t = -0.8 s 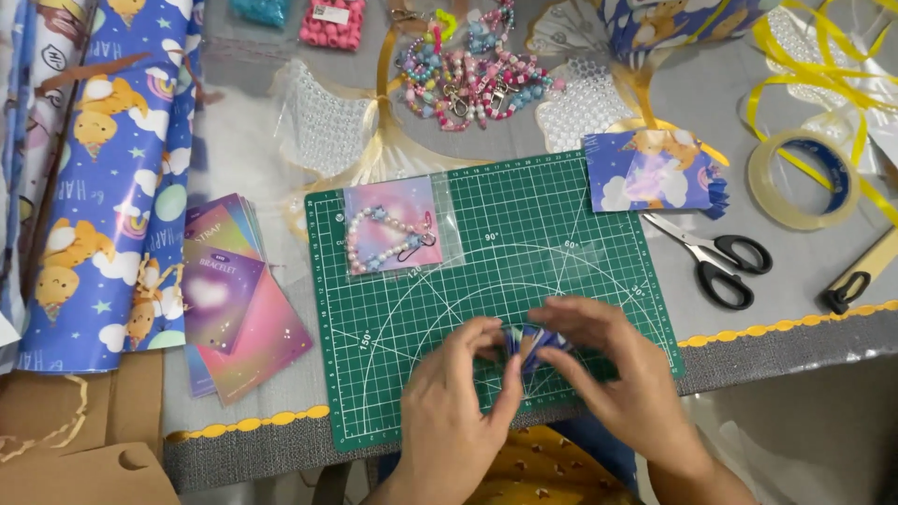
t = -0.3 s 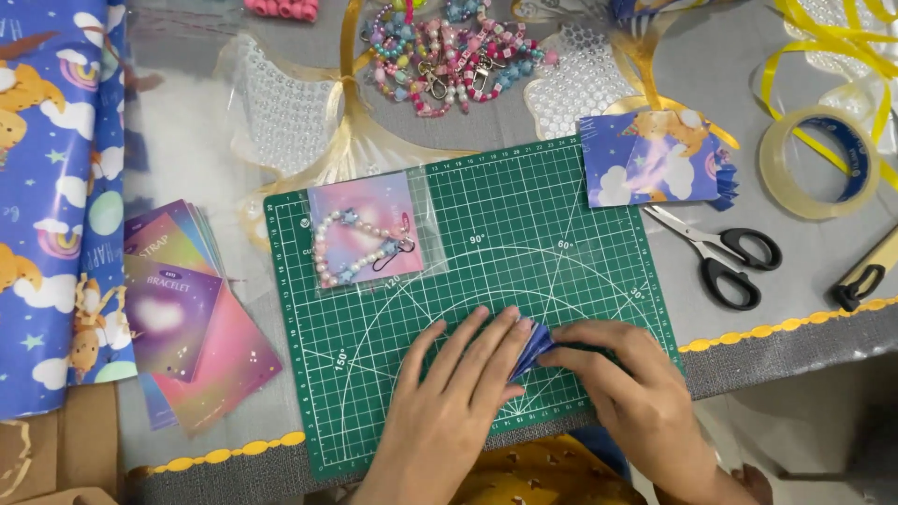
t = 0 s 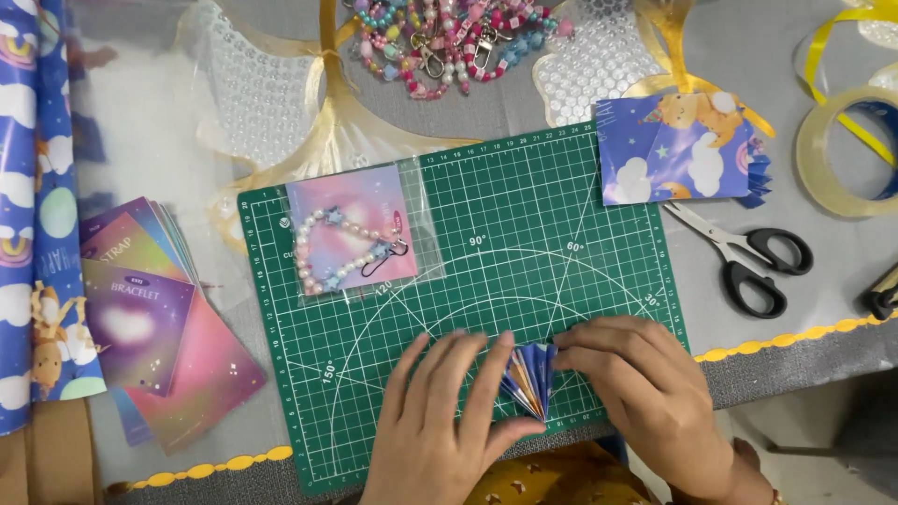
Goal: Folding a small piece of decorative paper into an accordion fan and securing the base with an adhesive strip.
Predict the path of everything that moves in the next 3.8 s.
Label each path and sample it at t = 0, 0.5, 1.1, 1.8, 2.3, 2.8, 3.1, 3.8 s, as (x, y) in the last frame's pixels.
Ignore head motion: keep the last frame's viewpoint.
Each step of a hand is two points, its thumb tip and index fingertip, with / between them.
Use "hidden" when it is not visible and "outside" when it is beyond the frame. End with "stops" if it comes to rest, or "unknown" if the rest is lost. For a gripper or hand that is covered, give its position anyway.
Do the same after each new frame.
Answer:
small blue pleated paper fan: (528, 377) (529, 361) (525, 372) (516, 373) (545, 387) (543, 391) (564, 359) (568, 360)
left hand: (550, 428)/(514, 341) (562, 424)/(539, 362) (551, 429)/(530, 378) (524, 408)/(495, 332) (526, 414)/(507, 374) (493, 414)/(481, 398) (529, 380)/(502, 331) (534, 370)/(519, 357)
right hand: (573, 356)/(560, 355) (557, 368)/(549, 352) (556, 369)/(544, 358) (566, 397)/(571, 363) (547, 412)/(548, 357) (550, 409)/(566, 354) (552, 381)/(547, 349) (562, 377)/(556, 342)

